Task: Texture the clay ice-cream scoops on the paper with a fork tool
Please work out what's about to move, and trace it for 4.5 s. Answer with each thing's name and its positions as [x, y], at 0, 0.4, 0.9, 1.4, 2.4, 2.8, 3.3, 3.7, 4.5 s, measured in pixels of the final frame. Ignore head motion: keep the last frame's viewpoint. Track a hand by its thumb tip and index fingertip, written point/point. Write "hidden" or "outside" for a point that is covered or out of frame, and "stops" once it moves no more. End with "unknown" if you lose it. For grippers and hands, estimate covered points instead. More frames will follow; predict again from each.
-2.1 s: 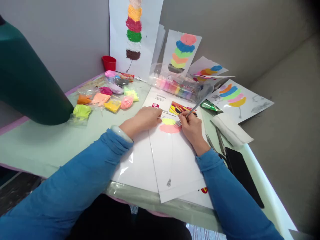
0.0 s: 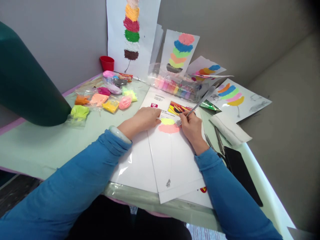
right hand: [182, 114]/[181, 116] [181, 114]/[180, 117] [181, 115]/[180, 117] [181, 115]/[180, 117] [178, 116]/[177, 117] [180, 115]/[178, 117] [178, 115]/[177, 117] [175, 117]/[174, 118] [175, 116]/[175, 117]

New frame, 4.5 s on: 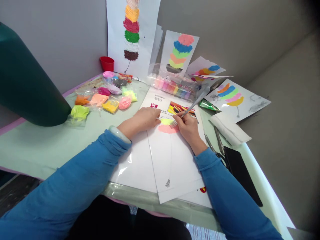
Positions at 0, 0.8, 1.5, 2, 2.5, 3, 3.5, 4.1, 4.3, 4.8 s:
right hand: [175, 116]/[175, 117] [177, 116]/[176, 118] [179, 115]/[177, 114] [179, 115]/[178, 119] [179, 115]/[178, 119] [179, 115]/[178, 119] [178, 115]/[178, 119] [183, 113]/[183, 119] [180, 115]/[179, 117] [181, 114]/[180, 116]

